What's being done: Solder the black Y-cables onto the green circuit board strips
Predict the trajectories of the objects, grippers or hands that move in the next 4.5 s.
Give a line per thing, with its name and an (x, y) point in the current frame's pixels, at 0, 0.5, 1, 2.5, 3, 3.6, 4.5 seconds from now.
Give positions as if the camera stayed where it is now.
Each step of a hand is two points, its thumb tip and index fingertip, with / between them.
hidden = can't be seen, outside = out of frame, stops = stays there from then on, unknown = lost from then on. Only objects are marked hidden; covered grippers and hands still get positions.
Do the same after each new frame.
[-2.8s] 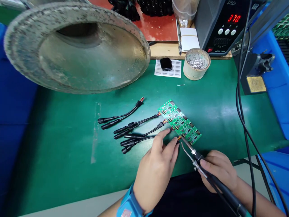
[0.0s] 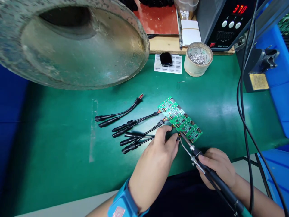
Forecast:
soldering iron: (211, 175) (216, 166) (212, 151) (213, 151) (202, 157) (219, 158) (215, 178)
black Y-cable: (120, 115) (120, 115) (127, 106) (180, 150) (143, 160) (164, 143) (141, 153)
left hand: (177, 143)/(177, 135) (175, 143)/(176, 136) (138, 103)/(135, 99) (184, 155)/(189, 153) (182, 154)/(186, 156) (174, 145)/(173, 133) (179, 144)/(180, 135)
right hand: (202, 169)/(200, 158) (207, 162)/(208, 154) (205, 155)/(205, 148) (189, 151)/(192, 140) (188, 152)/(178, 143) (203, 152)/(207, 144) (207, 169)/(205, 163)

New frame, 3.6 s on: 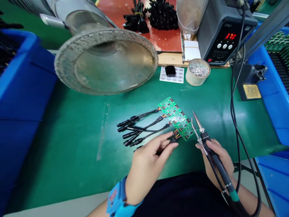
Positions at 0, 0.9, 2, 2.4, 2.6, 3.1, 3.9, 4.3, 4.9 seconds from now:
soldering iron: (215, 159) (212, 177) (210, 174) (210, 173) (215, 175) (212, 174) (213, 172) (211, 172) (215, 171)
black Y-cable: (165, 145) (144, 154) (142, 154) stops
left hand: (174, 146)/(174, 135) (179, 146)/(180, 139) (179, 147)/(181, 140) (179, 148)/(180, 140) (179, 147)/(180, 139) stops
right hand: (201, 154)/(205, 145) (204, 170)/(202, 163) (204, 169)/(201, 160) (205, 170)/(202, 159) (209, 171)/(208, 161) (206, 170)/(204, 160) (206, 169)/(205, 158) (203, 167)/(199, 156) unknown

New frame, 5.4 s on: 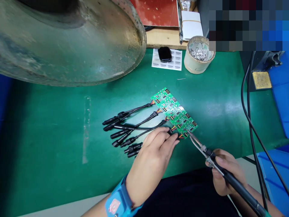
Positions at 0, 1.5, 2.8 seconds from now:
soldering iron: (224, 173) (202, 168) (204, 169)
black Y-cable: (134, 154) (157, 140) (158, 139)
left hand: (176, 144)/(179, 135) (165, 133)/(163, 126) (166, 133)/(165, 128)
right hand: (213, 170)/(217, 160) (194, 162)/(188, 153) (195, 162)/(191, 153)

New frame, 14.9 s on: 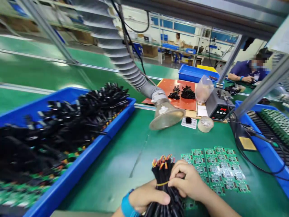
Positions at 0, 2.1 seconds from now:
bundle of black Y-cables: (164, 188) (147, 142)
left hand: (173, 205)/(181, 195) (143, 146)/(151, 137)

